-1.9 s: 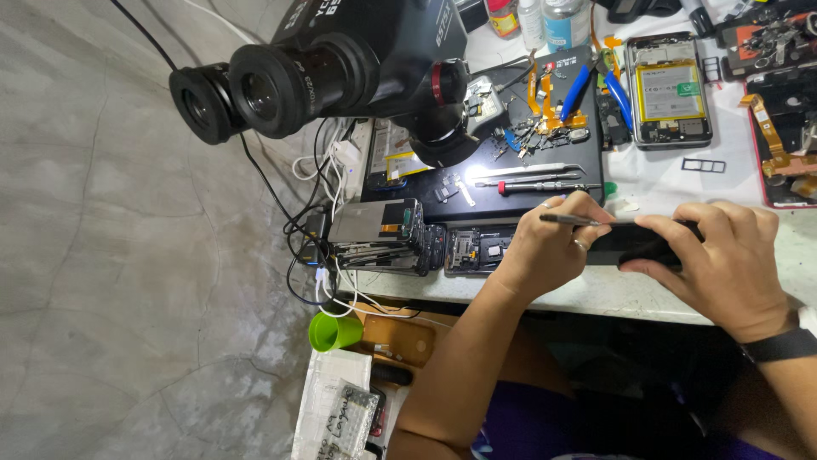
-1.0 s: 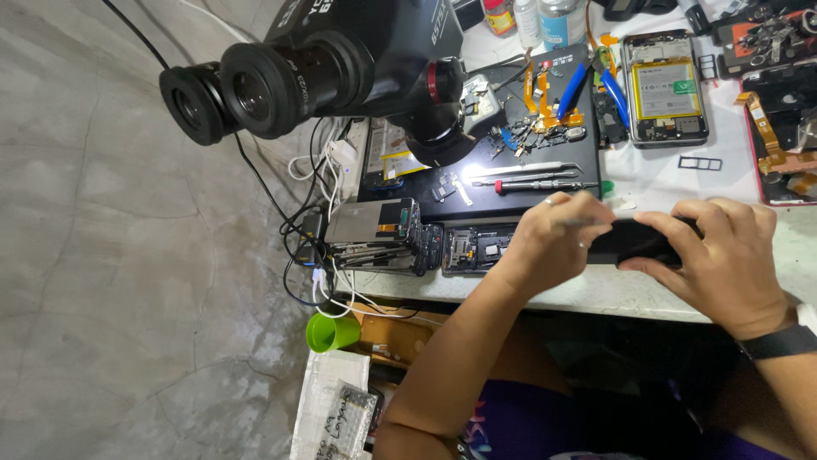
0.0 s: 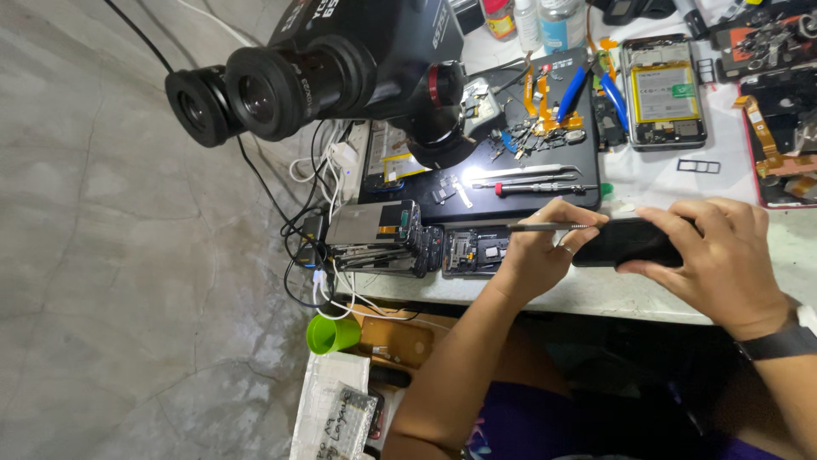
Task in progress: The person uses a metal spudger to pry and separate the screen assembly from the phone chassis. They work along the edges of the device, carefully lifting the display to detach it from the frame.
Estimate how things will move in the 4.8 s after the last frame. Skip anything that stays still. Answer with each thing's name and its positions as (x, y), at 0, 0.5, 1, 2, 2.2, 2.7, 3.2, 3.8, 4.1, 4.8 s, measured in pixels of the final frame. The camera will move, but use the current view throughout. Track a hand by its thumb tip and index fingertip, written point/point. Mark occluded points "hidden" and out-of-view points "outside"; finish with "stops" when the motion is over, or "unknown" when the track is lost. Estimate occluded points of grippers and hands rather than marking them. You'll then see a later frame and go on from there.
slim metal spudger: (555, 226) (563, 235) (539, 249) (509, 244) (514, 229) (526, 213) (531, 216) (543, 227) (533, 220) (537, 211)
black phone screen and frame assembly: (651, 243) (653, 243) (662, 240) (621, 270) (623, 266) (634, 260) stops
left hand: (595, 231)/(589, 224) (604, 234)/(600, 227) (586, 244)/(582, 238) (537, 235)/(529, 230) (545, 218)/(538, 215) (568, 199)/(557, 197) (570, 201)/(561, 200) (584, 207)/(571, 208) (575, 205)/(567, 207) (569, 203)/(558, 201)
right hand: (628, 271)/(647, 212) (628, 271)/(658, 201) (649, 247)/(744, 182) (623, 256)/(605, 241) (630, 253)/(613, 241) (641, 243)/(621, 237) (637, 243)/(624, 227) stops

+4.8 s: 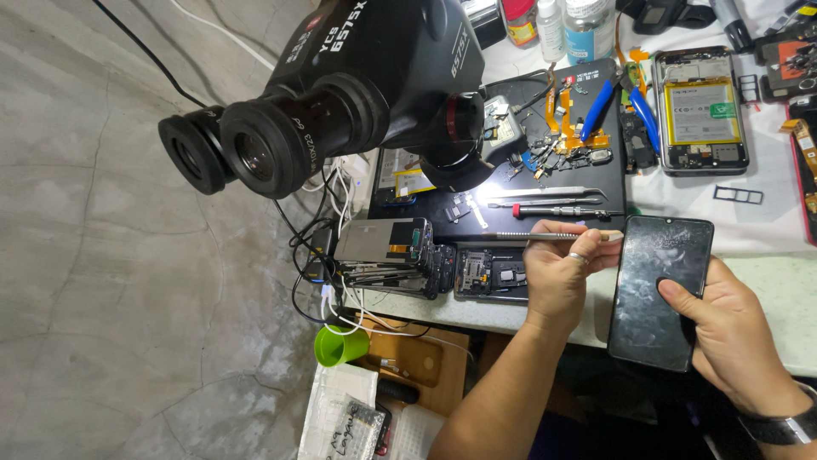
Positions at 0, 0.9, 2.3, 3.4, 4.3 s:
slim metal spudger: (558, 236) (577, 255) (586, 268) (554, 227) (630, 323)
black phone screen and frame assembly: (660, 293) (660, 291) (667, 286) (663, 293) (720, 283)
left hand: (594, 230)/(582, 226) (621, 245)/(604, 240) (631, 247)/(615, 244) (601, 234)/(591, 230) (645, 306)/(634, 308)
right hand: (664, 282)/(657, 253) (662, 284)/(660, 251) (668, 282)/(673, 252) (667, 283)/(660, 253) (736, 279)/(738, 257)

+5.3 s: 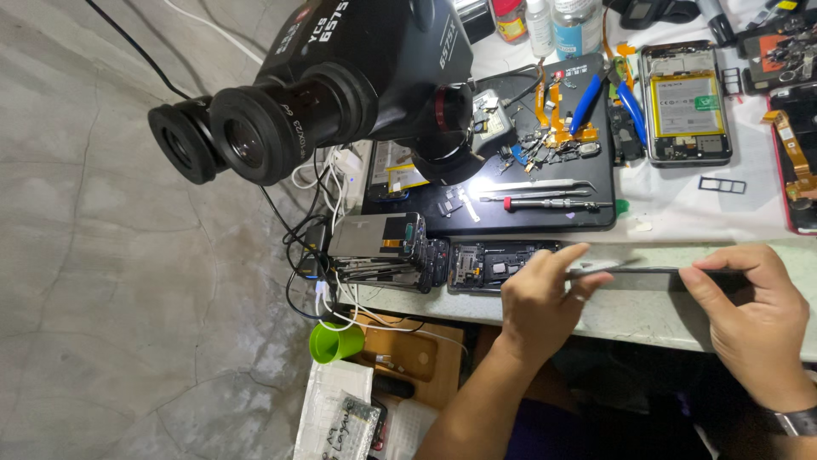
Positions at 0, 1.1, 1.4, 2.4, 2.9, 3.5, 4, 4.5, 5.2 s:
slim metal spudger: (592, 266) (536, 291) (545, 295) (560, 295) (552, 294) (546, 295) (545, 300) (554, 291) (551, 300)
black phone screen and frame assembly: (670, 271) (700, 278) (710, 279) (722, 281) (718, 287) (704, 283) (704, 281) (688, 264) (702, 276)
left hand: (605, 276)/(581, 250) (587, 305)/(553, 271) (604, 306)/(564, 271) (620, 311)/(578, 272) (609, 309)/(568, 273) (603, 308)/(563, 273) (593, 297)/(567, 277) (595, 274)/(579, 274) (568, 289)/(574, 263)
right hand: (689, 271)/(707, 277) (758, 327)/(761, 327) (767, 328)/(765, 333) (764, 320)/(762, 302) (765, 293)/(755, 283) (742, 293)/(764, 280) (742, 293)/(786, 280) (702, 279)/(765, 246) (641, 287)/(631, 263)

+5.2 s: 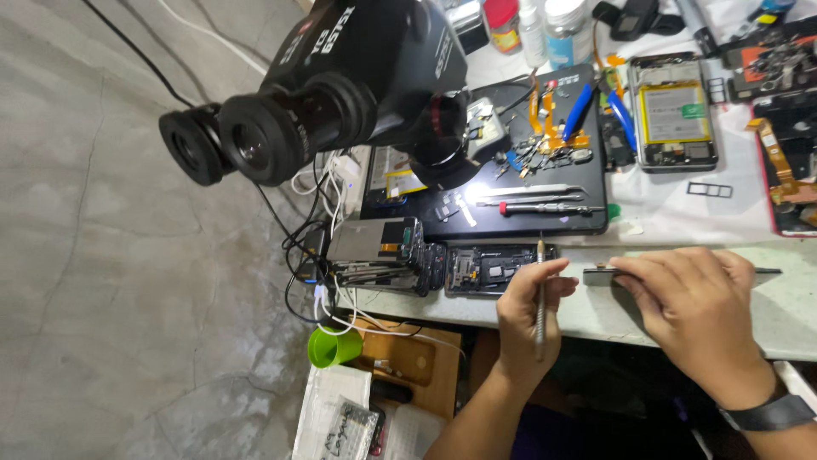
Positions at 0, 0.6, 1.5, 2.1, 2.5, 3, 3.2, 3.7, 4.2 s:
slim metal spudger: (540, 299) (550, 343) (548, 319) (537, 306) (540, 303) (512, 287) (538, 300) (563, 276) (559, 275)
black phone screen and frame assembly: (682, 273) (680, 277) (682, 278) (672, 271) (666, 271) (641, 261) stops
left hand: (557, 288)/(562, 263) (588, 332)/(597, 328) (605, 316)/(597, 297) (589, 297)/(586, 285) (594, 292)/(589, 280) (564, 273)/(558, 261) (592, 280)/(584, 269) (621, 268)/(614, 254) (613, 263)/(608, 253)
right hand: (625, 286)/(615, 262) (613, 291)/(612, 279) (616, 299)/(613, 291) (640, 287)/(641, 261) (640, 274)/(690, 253) (641, 258)/(670, 257) (642, 252)/(669, 255) (653, 245)/(670, 246) (655, 244)/(679, 240)

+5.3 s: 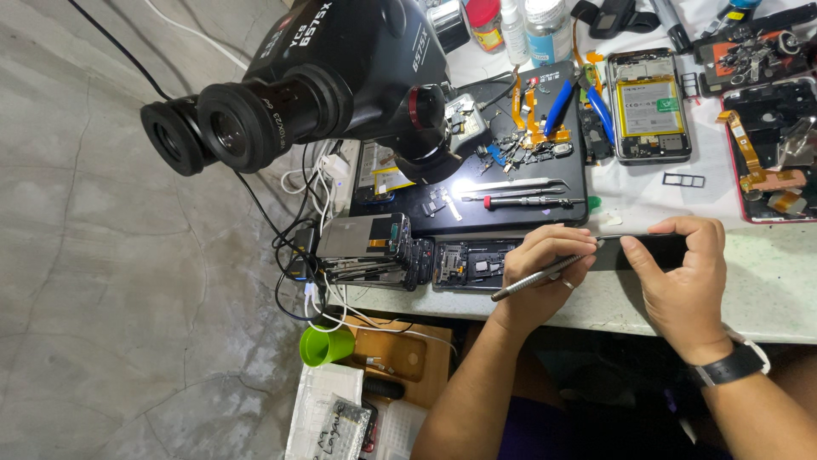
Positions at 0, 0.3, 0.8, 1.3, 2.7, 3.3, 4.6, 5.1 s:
slim metal spudger: (543, 272) (541, 272) (541, 274) (540, 274) (550, 283) (544, 244) (541, 281) (559, 291)
left hand: (594, 256)/(589, 249) (594, 257)/(589, 249) (594, 260)/(589, 252) (593, 261)/(588, 251) (596, 263)/(591, 261) (596, 248)/(586, 243) (578, 255)/(573, 244) (583, 269)/(586, 264)

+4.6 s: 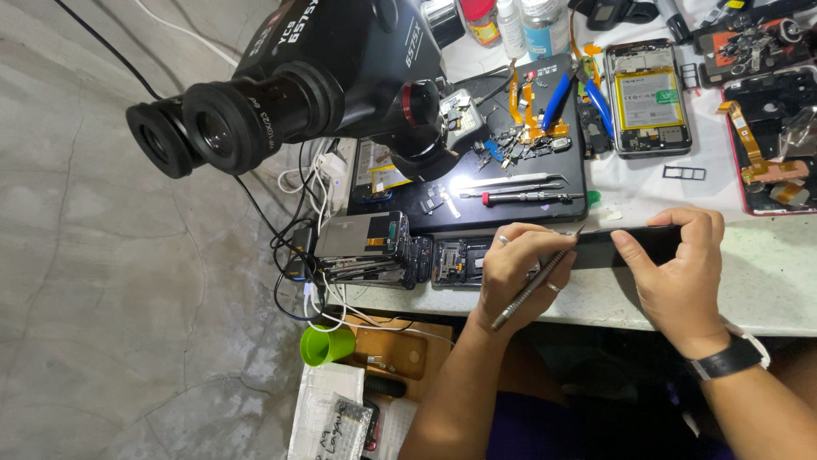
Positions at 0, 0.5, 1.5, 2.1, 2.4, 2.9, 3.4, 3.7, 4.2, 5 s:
slim metal spudger: (537, 279) (555, 288) (556, 293) (556, 292) (557, 290) (559, 283) (553, 260) (559, 240) (564, 275) (562, 246)
left hand: (574, 253)/(568, 241) (579, 266)/(582, 261) (580, 268)/(581, 263) (582, 268)/(584, 262) (581, 269)/(585, 263) (584, 266)/(582, 259) (586, 264)/(576, 250) (582, 256)/(574, 240) (585, 272)/(583, 259) (581, 262)/(582, 248)

